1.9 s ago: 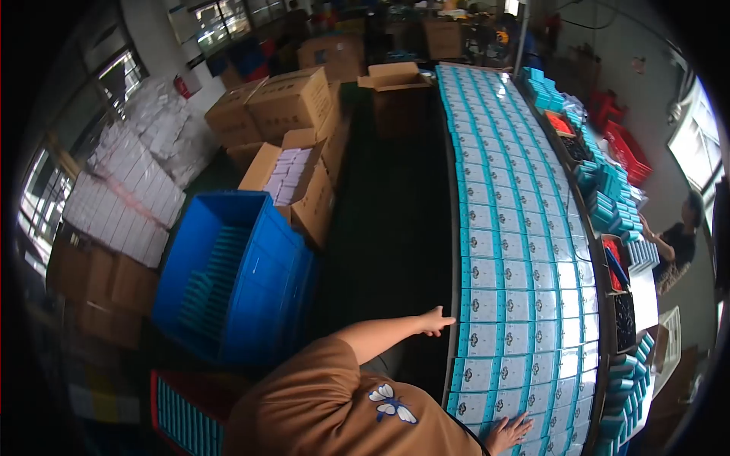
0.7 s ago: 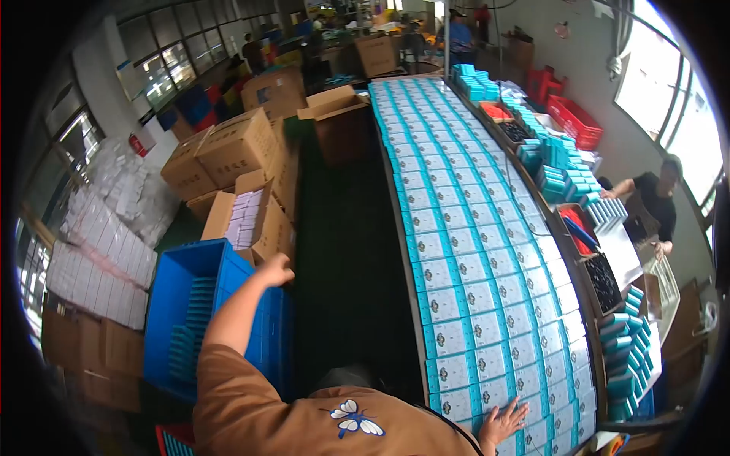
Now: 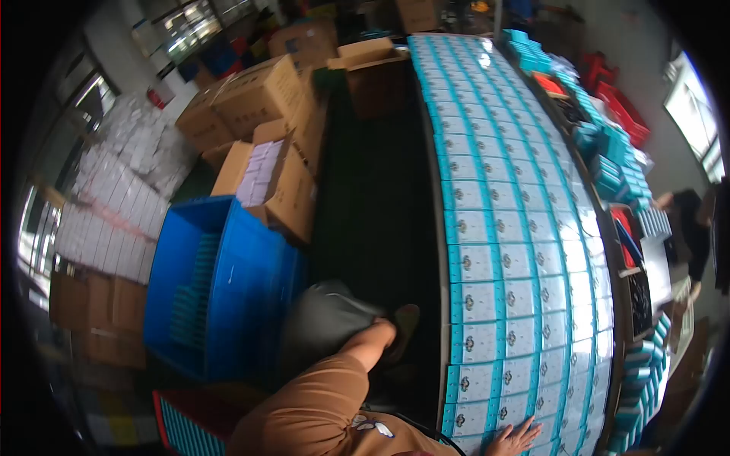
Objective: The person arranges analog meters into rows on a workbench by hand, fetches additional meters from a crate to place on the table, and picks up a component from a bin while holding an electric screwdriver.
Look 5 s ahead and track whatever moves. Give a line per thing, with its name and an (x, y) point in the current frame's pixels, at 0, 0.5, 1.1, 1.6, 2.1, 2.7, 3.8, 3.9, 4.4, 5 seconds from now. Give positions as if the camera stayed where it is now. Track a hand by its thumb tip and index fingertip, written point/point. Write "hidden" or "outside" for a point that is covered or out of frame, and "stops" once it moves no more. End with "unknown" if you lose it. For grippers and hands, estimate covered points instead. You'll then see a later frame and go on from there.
blue corded electric screwdriver: (628, 243) (628, 243) (628, 243) (628, 243) (631, 245) (657, 265) hidden hidden hidden hidden
left hand: (382, 351)/(386, 339) (391, 342)/(392, 332) (438, 301)/(445, 295) (617, 237)/(616, 234) (626, 243)/(630, 239) (657, 266)/(658, 263) (190, 168)/(181, 145) (193, 179)/(185, 157) (255, 178)/(252, 167) unknown
right hand: (509, 426)/(533, 417) (510, 427)/(534, 419) (508, 427)/(534, 420) (509, 425)/(532, 417) (519, 417)/(543, 411) (644, 306)/(676, 283) (558, 356)/(563, 350) (557, 359)/(561, 353) (556, 372)/(558, 366) (556, 390)/(558, 384)

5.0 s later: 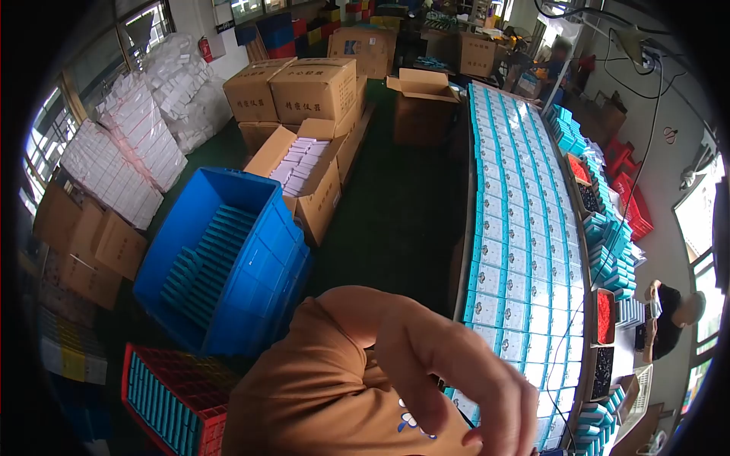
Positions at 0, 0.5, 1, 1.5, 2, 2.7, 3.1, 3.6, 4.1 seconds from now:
handful of small black plastic caps: hidden hidden hidden hidden hidden (602, 373) (616, 365) (601, 339) (523, 354)
left hand: (435, 424)/outside (263, 164)/(256, 158) (378, 233)/(379, 229) (540, 283)/(540, 283) (607, 324)/(605, 322) (605, 381)/(605, 377) (622, 361)/(620, 366) (609, 339)/(608, 341) (535, 354)/(533, 359)
right hand: (533, 416)/(533, 413) (533, 429)/(532, 427) outside outside outside outside outside outside outside

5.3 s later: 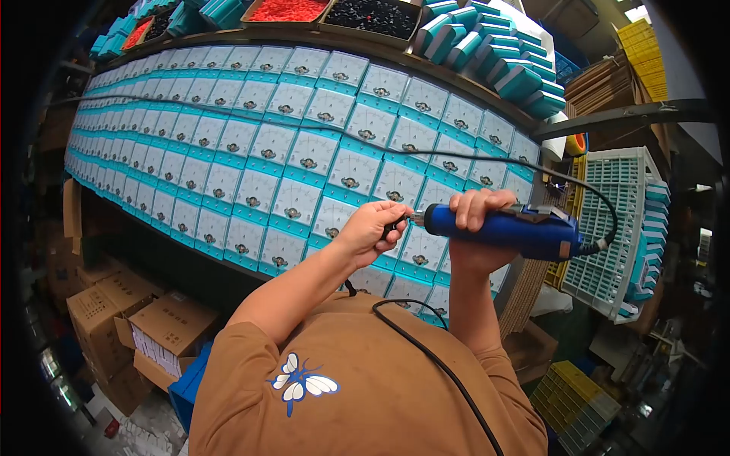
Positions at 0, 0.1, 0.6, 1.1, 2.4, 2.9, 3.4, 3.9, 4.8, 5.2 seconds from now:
blue corded electric screwdriver: (500, 229) (496, 212) (458, 73) (384, 59) (449, 98) (440, 80) (463, 82) (493, 125) (494, 107) (487, 107)
handful of small black plastic caps: (390, 228) (391, 218) (358, 172) (338, 169) (371, 144) (360, 151) (366, 146) (372, 153) (308, 137) (351, 152)
left hand: (403, 206)/(409, 212) (402, 197)/(407, 203) (364, 150)/(376, 158) (347, 149)/(357, 155) (381, 124)/(386, 132) (367, 132)/(379, 137) (371, 124)/(378, 130) (376, 131)/(390, 139) (312, 124)/(310, 123) (362, 138)/(368, 142)
right hand: (525, 219)/(493, 205) (520, 201)/(490, 179) (479, 59)/(446, 48) (392, 46)/(369, 49) (476, 81)/(446, 80) (457, 70)/(429, 68) (481, 70)/(456, 64) (515, 113)/(496, 103) (514, 102)/(486, 87) (503, 101)/(478, 92)

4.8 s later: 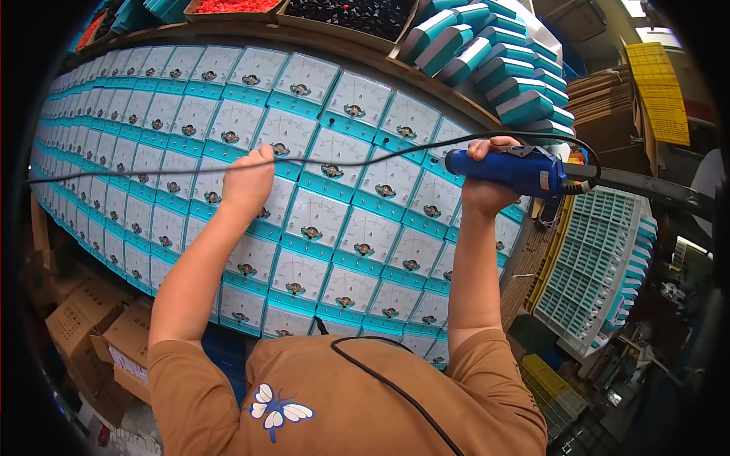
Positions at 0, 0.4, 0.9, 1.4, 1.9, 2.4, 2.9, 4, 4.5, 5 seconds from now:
blue corded electric screwdriver: (506, 170) (497, 170) (499, 168) (531, 250) (539, 206) (538, 199) (498, 224) (450, 296) (491, 332) (513, 325)
handful of small black plastic caps: (258, 177) (309, 224) (356, 228) (412, 243) (398, 256) (375, 276) (306, 339) (313, 361) (346, 345) (377, 323)
left hand: (262, 159)/(260, 158) (323, 202)/(331, 210) (366, 205)/(375, 210) (432, 223)/(435, 232) (414, 233)/(423, 246) (395, 255)/(404, 265) (310, 327)/(325, 330) (316, 354)/(329, 356) (354, 332)/(365, 330) (391, 307)/(396, 307)
right hand: (534, 169)/(501, 140) (521, 167)/(488, 145) (522, 165)/(492, 146) (560, 241)/(541, 234) (557, 206)/(538, 183) (553, 199)/(543, 179) (508, 199)/(491, 196) (472, 292)/(440, 264) (520, 316)/(497, 317) (538, 311)/(521, 312)

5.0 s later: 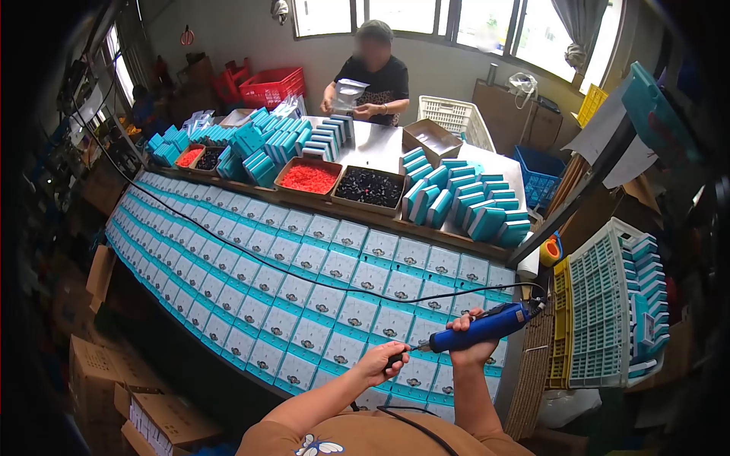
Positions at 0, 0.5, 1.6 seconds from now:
blue corded electric screwdriver: (479, 328) (474, 331) (521, 282)
handful of small black plastic caps: (394, 360) (402, 354) (405, 338)
left hand: (401, 346)/(406, 348) (408, 339)/(413, 344) (415, 325)/(418, 332)
right hand: (496, 316)/(475, 313) (492, 319)/(467, 317) (534, 275)/(519, 270)

